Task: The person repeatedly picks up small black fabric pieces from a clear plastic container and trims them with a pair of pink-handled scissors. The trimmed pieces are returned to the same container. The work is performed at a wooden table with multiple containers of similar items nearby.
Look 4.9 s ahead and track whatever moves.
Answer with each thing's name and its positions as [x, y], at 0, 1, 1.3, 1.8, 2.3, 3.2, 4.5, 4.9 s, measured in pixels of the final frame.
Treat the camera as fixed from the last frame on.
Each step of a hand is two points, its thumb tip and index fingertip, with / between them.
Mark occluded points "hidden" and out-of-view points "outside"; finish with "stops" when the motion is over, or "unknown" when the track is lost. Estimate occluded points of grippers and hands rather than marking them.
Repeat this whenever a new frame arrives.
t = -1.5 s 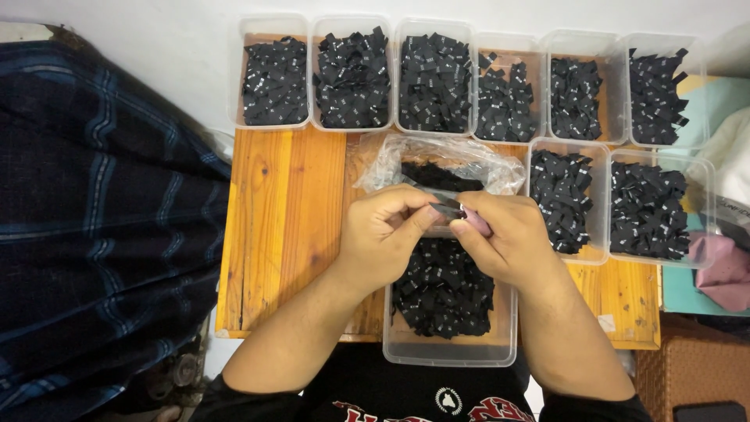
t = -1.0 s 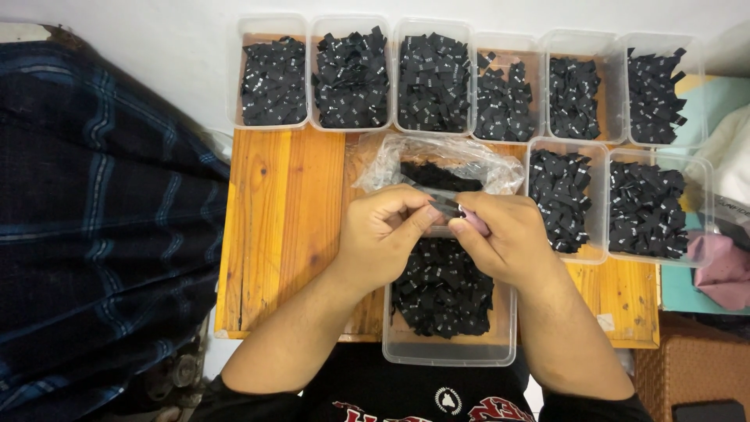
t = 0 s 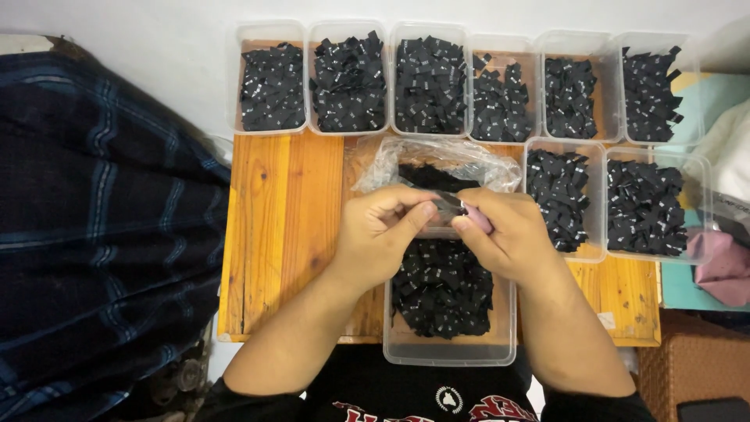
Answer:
pink-handled thread snips: [468, 211] [466, 213] [465, 213] [467, 213] [464, 214] [469, 211] [481, 188] [492, 200]
small black fabric label: [437, 203] [432, 203] [432, 204] [431, 203] [430, 205] [434, 203] [405, 191] [431, 207]
left hand: [433, 202]/[441, 195] [427, 199]/[437, 192] [429, 200]/[437, 192] [428, 201]/[437, 196] [431, 205]/[439, 201] [430, 198]/[438, 195] [409, 198]/[398, 183] [439, 215]/[422, 190]
right hand: [456, 215]/[449, 209] [455, 215]/[447, 216] [454, 215]/[448, 216] [458, 215]/[448, 215] [449, 216]/[444, 213] [458, 214]/[450, 212] [466, 202]/[476, 170] [464, 210]/[464, 193]

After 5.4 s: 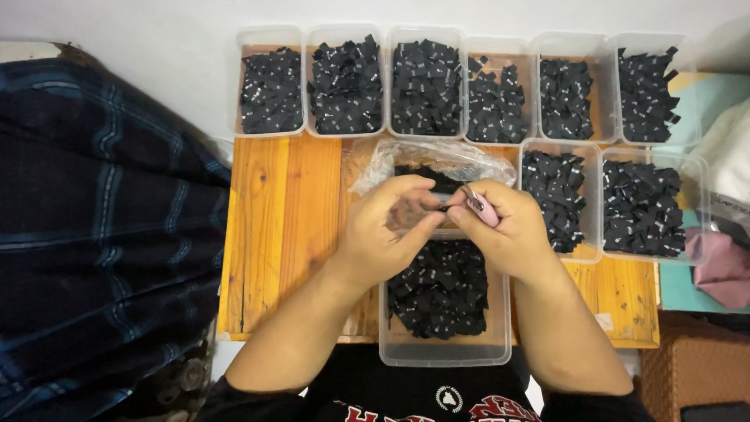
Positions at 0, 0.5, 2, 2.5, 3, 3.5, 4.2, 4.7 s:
pink-handled thread snips: [478, 204] [480, 196] [494, 185] [489, 175] [483, 190] [466, 195] stops
small black fabric label: [445, 207] [441, 205] [457, 173] [459, 184] [453, 183] [445, 182] [441, 184] [444, 188]
left hand: [447, 211]/[440, 186] [434, 209]/[435, 201] [453, 177]/[453, 168] [452, 186]/[451, 176] [445, 186]/[448, 178] [439, 179]/[444, 172] [436, 185]/[436, 177] [442, 189]/[442, 182]
right hand: [452, 210]/[454, 201] [461, 203]/[460, 196] [497, 191]/[474, 198] [501, 176]/[470, 186] [490, 191]/[468, 195] [460, 200]/[451, 198] [457, 202]/[453, 211] [460, 200]/[455, 216]

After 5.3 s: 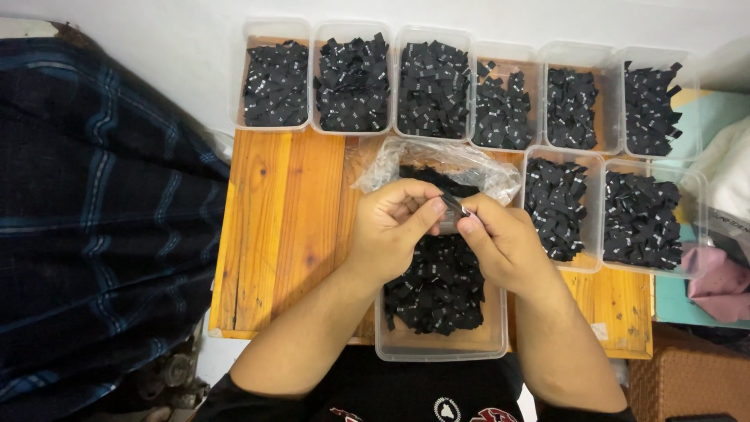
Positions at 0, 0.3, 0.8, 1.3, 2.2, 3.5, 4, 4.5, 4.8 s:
left hand: [440, 200]/[441, 192] [441, 201]/[444, 194] [442, 202]/[446, 196] [442, 204]/[444, 199] [444, 206]/[445, 200] [446, 212]/[446, 207] [447, 214]/[442, 208] [445, 212]/[441, 208] [445, 208]/[446, 202]

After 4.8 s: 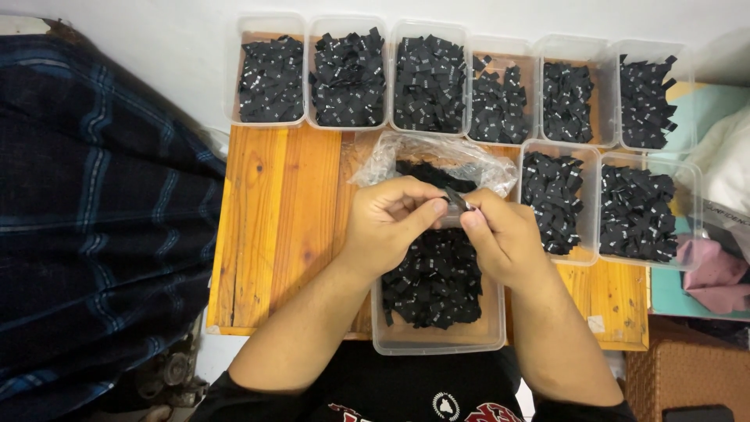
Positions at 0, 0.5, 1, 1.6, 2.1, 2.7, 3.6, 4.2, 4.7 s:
pink-handled thread snips: [468, 206] [468, 201] [497, 208] [524, 214] [687, 233] [703, 246] [493, 190] [493, 202] [495, 204]
small black fabric label: [446, 199] [444, 188] [461, 203] [478, 211] hidden hidden hidden hidden hidden
left hand: [443, 201]/[445, 195] [434, 188]/[440, 176] [442, 197]/[449, 179] [480, 231]/[482, 203] [436, 283]/[457, 295] [470, 279]/[489, 275] [425, 183]/[412, 172] [436, 185]/[435, 172] [454, 198]/[457, 186]
right hand: [466, 207]/[457, 220] [469, 205]/[460, 216] [466, 213]/[473, 199] [488, 211]/[494, 207] [669, 227]/[668, 231] [685, 233]/[700, 213] [456, 197]/[455, 179] [457, 199]/[460, 191] [457, 198]/[459, 192]

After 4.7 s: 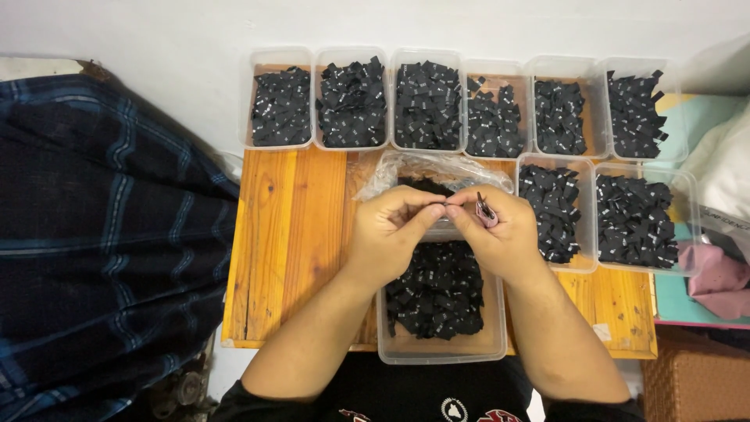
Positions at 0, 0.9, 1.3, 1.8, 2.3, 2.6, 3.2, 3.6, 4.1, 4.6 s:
pink-handled thread snips: [485, 211] [490, 206] [480, 226] [498, 220] [496, 219] [497, 213] [497, 212] [505, 205] [493, 213] [488, 202]
small black fabric label: [445, 204] [447, 202] [445, 205] [447, 206] [446, 214] [453, 220] [451, 219] [456, 213] [450, 217] [434, 202]
left hand: [445, 205]/[447, 195] [437, 200]/[439, 195] [434, 204]/[442, 201] [449, 217]/[454, 212] [452, 219]/[453, 206] [454, 220]/[454, 213] [451, 222]/[451, 215] [438, 214]/[438, 210] [444, 215]/[444, 199] [430, 204]/[434, 193]
right hand: [450, 206]/[451, 201] [457, 201]/[458, 199] [449, 207]/[447, 203] [460, 213]/[457, 206] [454, 215]/[458, 211] [459, 222]/[460, 221] [460, 220]/[462, 219] [469, 210]/[470, 213] [456, 218]/[459, 217] [508, 192]/[465, 198]

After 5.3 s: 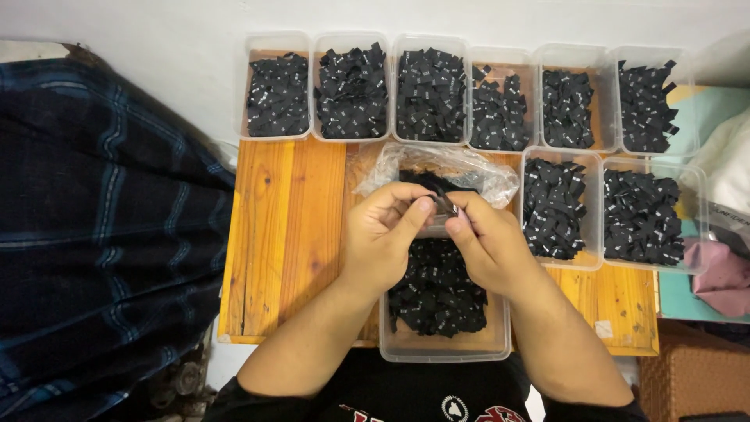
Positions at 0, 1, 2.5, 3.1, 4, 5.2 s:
right hand: [450, 211]/[438, 208] [444, 215]/[441, 221] [447, 215]/[441, 222] [447, 213]/[441, 221] [448, 211]/[441, 221] [465, 206]/[453, 223]

